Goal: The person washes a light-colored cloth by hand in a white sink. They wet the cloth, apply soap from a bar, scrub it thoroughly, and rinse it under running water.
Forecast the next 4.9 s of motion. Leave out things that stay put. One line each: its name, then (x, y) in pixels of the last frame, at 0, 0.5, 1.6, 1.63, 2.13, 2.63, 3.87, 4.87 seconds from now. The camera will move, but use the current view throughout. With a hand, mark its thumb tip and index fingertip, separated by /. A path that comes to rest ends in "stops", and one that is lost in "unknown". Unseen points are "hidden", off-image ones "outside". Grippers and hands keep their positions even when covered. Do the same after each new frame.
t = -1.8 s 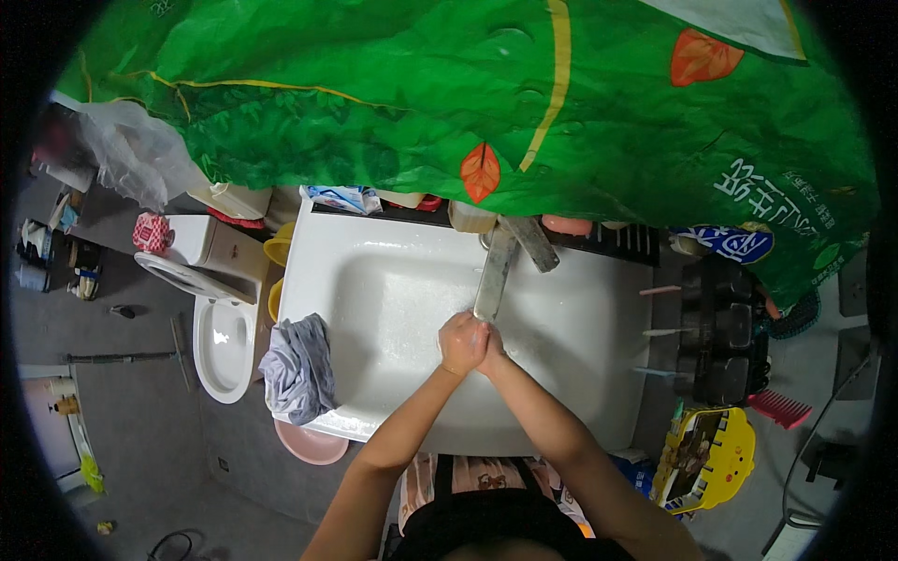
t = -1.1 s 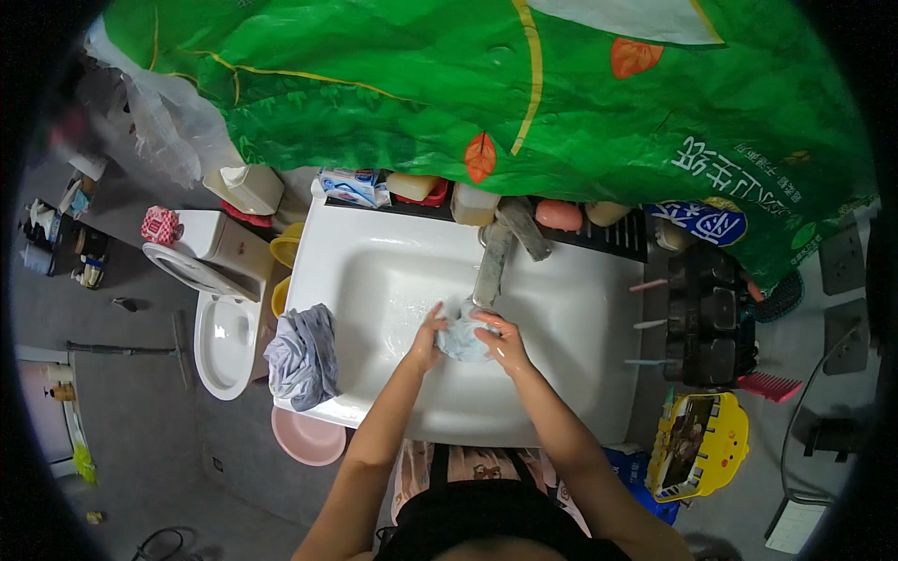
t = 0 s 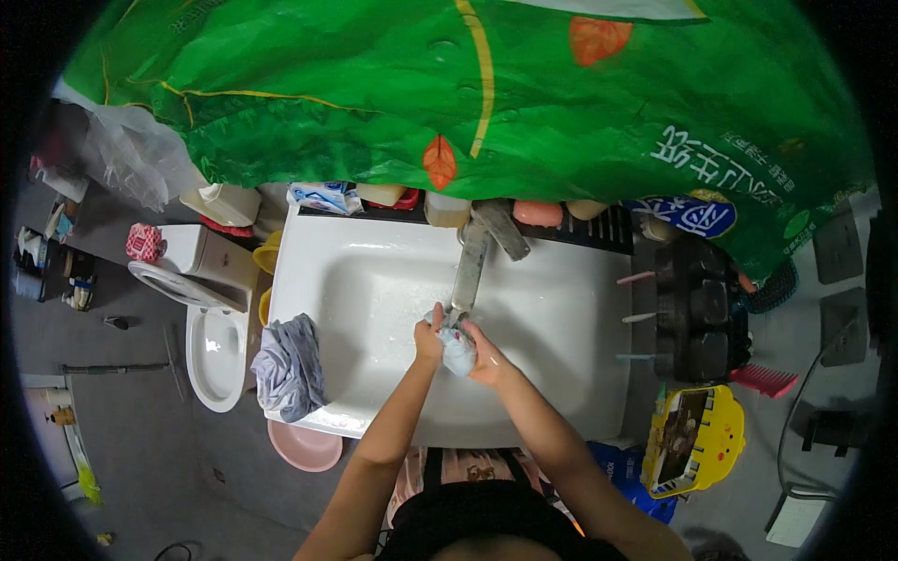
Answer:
pale blue cloth with red mark: (456, 348) (446, 330) (440, 334) (439, 333) (461, 336) (456, 335) (463, 332) (457, 341)
left hand: (441, 306)/(448, 324) (409, 335)/(407, 324) (480, 331)/(473, 334) (483, 335)/(474, 339) (454, 312)/(450, 322) (437, 335)/(432, 324) (469, 338)/(466, 332) (441, 320)/(440, 326)
right hand: (463, 328)/(447, 332) (488, 308)/(480, 303) (463, 312)/(441, 317) (460, 309)/(438, 314) (461, 311)/(452, 314) (469, 319)/(460, 319) (454, 303)/(442, 309) (473, 342)/(465, 329)

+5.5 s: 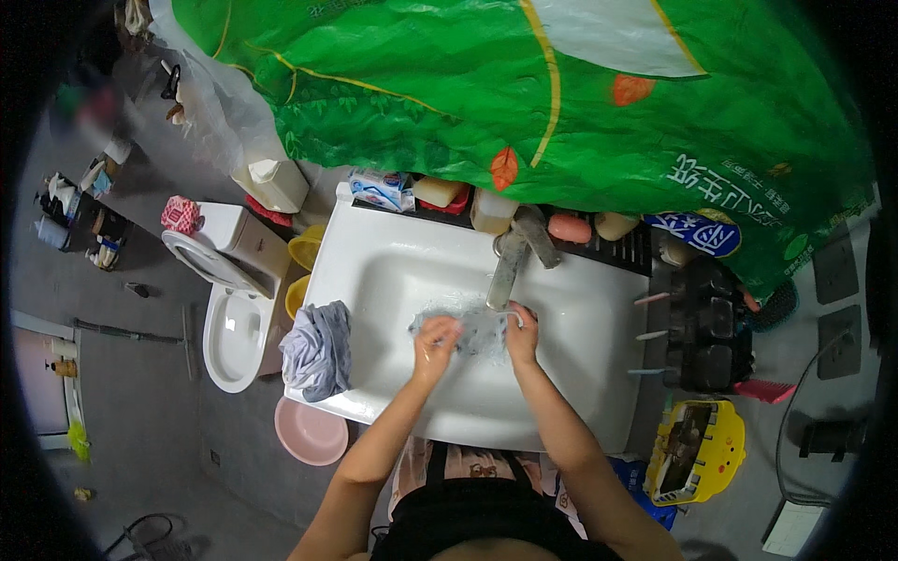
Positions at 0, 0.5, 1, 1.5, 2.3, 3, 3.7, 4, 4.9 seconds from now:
pale blue cloth with red mark: (473, 331) (469, 327) (502, 332) (465, 338) (478, 339) (478, 354) (472, 366) (455, 380) (447, 381)
left hand: (461, 331)/(463, 331) (431, 325)/(430, 324) (461, 309)/(468, 307) (483, 355)/(481, 351) (465, 315)/(483, 314) (468, 331)/(478, 333) (470, 380)/(471, 364) (453, 377)/(457, 371) (421, 390)/(433, 403)
right hand: (507, 313)/(503, 309) (492, 302)/(463, 306) (553, 313)/(525, 314) (477, 324)/(473, 327) (558, 300)/(558, 278) (485, 363)/(491, 329) (480, 370)/(479, 358) (447, 400)/(452, 400) (469, 350)/(451, 354)

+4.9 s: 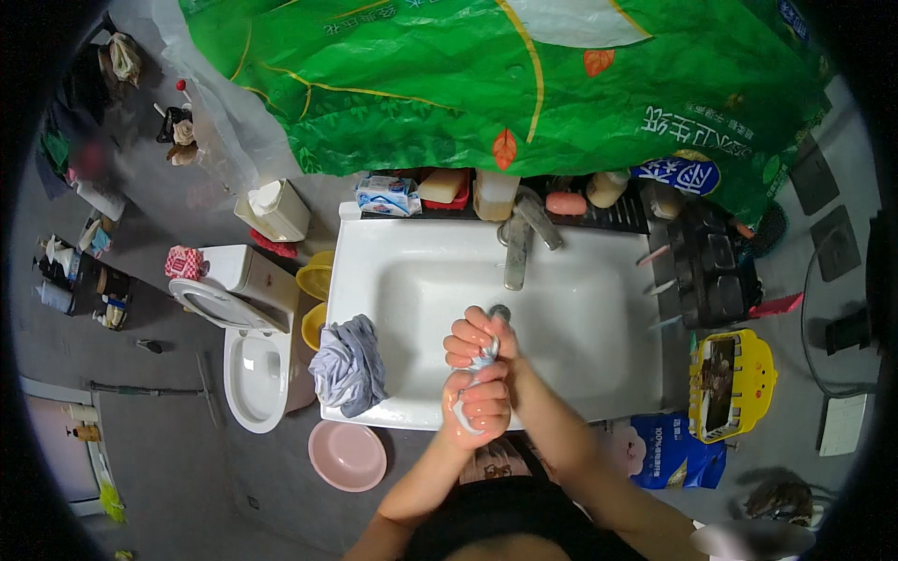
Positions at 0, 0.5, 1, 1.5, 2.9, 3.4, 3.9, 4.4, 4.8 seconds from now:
pale blue cloth with red mark: (480, 367) (480, 349) (516, 404) (553, 490) (606, 487) (606, 487) (606, 487) hidden hidden
light lavender cloth: (342, 366) (342, 366) (342, 366) (342, 366) (342, 366) (342, 366) (342, 366) (350, 360) (311, 352)
left hand: (463, 370)/(476, 380) (499, 359)/(493, 365) (534, 432)/(527, 419) (572, 512)/(568, 491) (566, 505)/(564, 503) (585, 512)/(584, 510) (486, 453)/(491, 449) (342, 377)/(331, 369) (276, 347)/(274, 348)
right hand: (500, 321)/(484, 330) (475, 320)/(479, 323) (548, 413)/(544, 403) (586, 511)/(589, 496) (584, 498)/(584, 501) (575, 505)/(576, 500) (504, 450)/(502, 443) (463, 404)/(459, 398) (473, 357)/(468, 353)

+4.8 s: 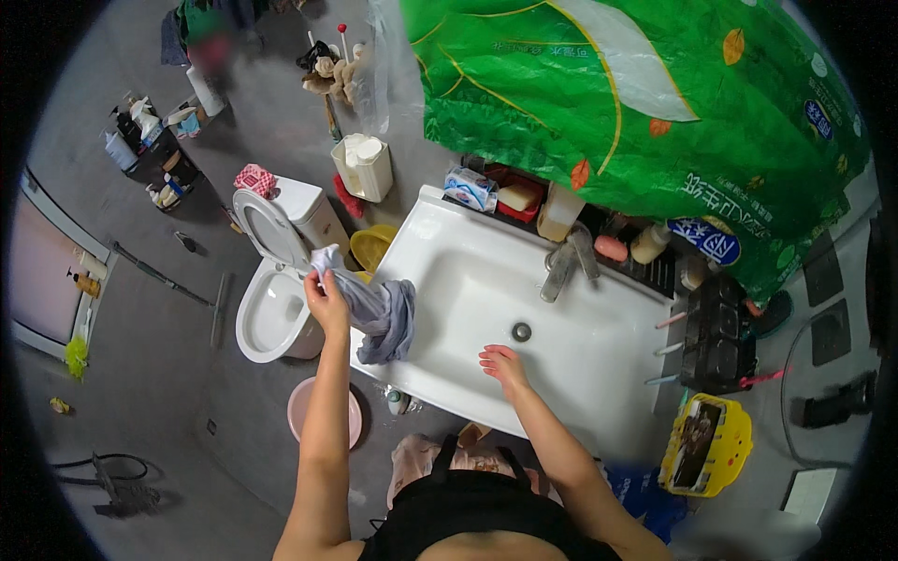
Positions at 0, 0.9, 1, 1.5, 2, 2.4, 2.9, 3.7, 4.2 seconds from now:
light lavender cloth: (354, 292) (487, 321) (487, 322) (477, 325) (502, 344) (520, 338) (520, 334) (517, 338) (521, 329)
gray-blue cloth: (391, 328) (395, 317) (394, 316) (377, 321) stops
left hand: (327, 272)/(323, 273) (394, 326)/(396, 309) (379, 317)/(380, 304) (345, 315)/(339, 309) (502, 339)/(504, 325) (524, 325)/(521, 319) (525, 318)/(523, 312) (522, 325)/(517, 321) (518, 317)/(517, 323)
right hand: (489, 353)/(485, 349) (501, 326)/(504, 318) (498, 327)/(501, 319) (493, 326)/(492, 319) (526, 321)/(524, 324) (581, 272)/(579, 246) (580, 266)/(576, 244) (534, 323)/(532, 328) (542, 315)/(540, 311)

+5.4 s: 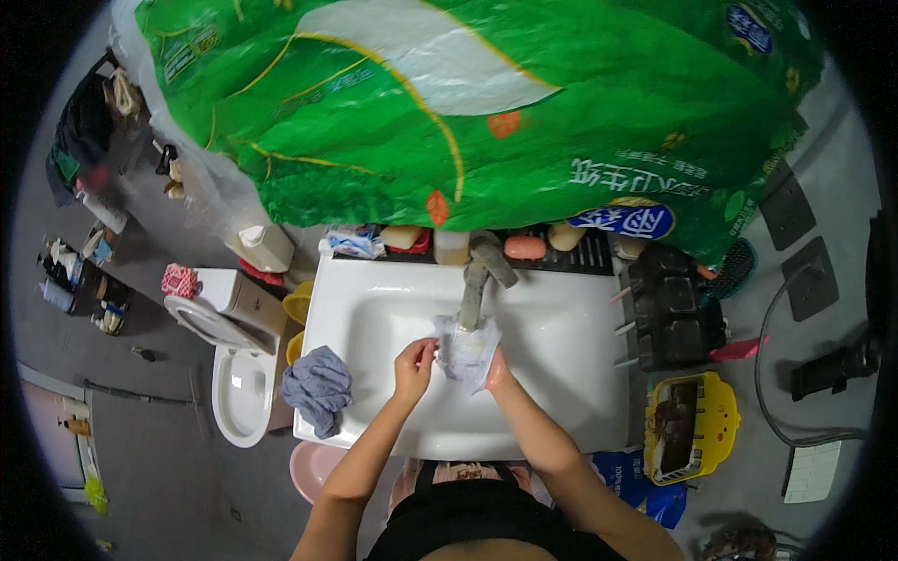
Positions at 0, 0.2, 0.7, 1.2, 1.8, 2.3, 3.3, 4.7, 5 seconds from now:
light lavender cloth: (467, 352) (478, 364) (477, 369) (475, 374) (460, 365) (454, 347) (458, 355) (470, 372) (473, 371)
pink soap bar: (525, 247) (525, 247) (513, 247) hidden hidden (469, 360) (484, 348) hidden hidden
left hand: (434, 346)/(437, 342) (511, 292)/(515, 283) (534, 252)/(533, 245) (545, 271)/(561, 258) (448, 343)/(449, 349) (458, 372)/(459, 357) (442, 339)/(447, 339) (345, 246)/(328, 219) (352, 258)/(332, 230)
right hand: (482, 325)/(459, 325) (482, 324)/(461, 322) (486, 334)/(460, 334) (483, 336)/(459, 336) (459, 346)/(442, 352) (469, 341)/(458, 341) (493, 337)/(478, 337) (483, 349)/(467, 347) (488, 349)/(467, 347)

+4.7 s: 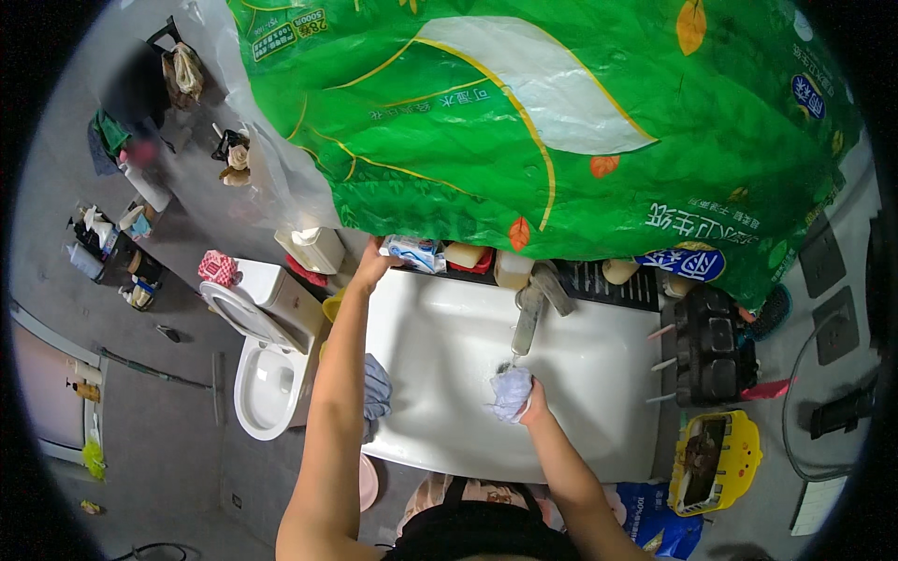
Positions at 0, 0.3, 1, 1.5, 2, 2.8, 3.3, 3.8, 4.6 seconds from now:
light lavender cloth: (509, 393) (512, 392) (519, 391) (530, 395) (531, 397) (538, 395) (542, 403) (544, 404) (529, 400)
blue and white plastic packet: (414, 254) (413, 254) (432, 283) (627, 298) (626, 289) (645, 297) (645, 297) (648, 297) (616, 286)
left hand: (400, 256)/(384, 228) (405, 269)/(386, 239) (414, 304)/(401, 286) (618, 295)/(605, 291) (624, 292)/(607, 270) (624, 284)/(603, 262) (638, 282)/(612, 270) (640, 307)/(628, 268) (595, 304)/(595, 273)
right hand: (524, 371)/(509, 368) (529, 372)/(509, 368) (534, 374)/(513, 371) (548, 380)/(530, 373) (557, 381)/(540, 377) (555, 380)/(538, 377) (560, 387)/(542, 385) (562, 387)/(541, 386) (547, 384)/(528, 382)

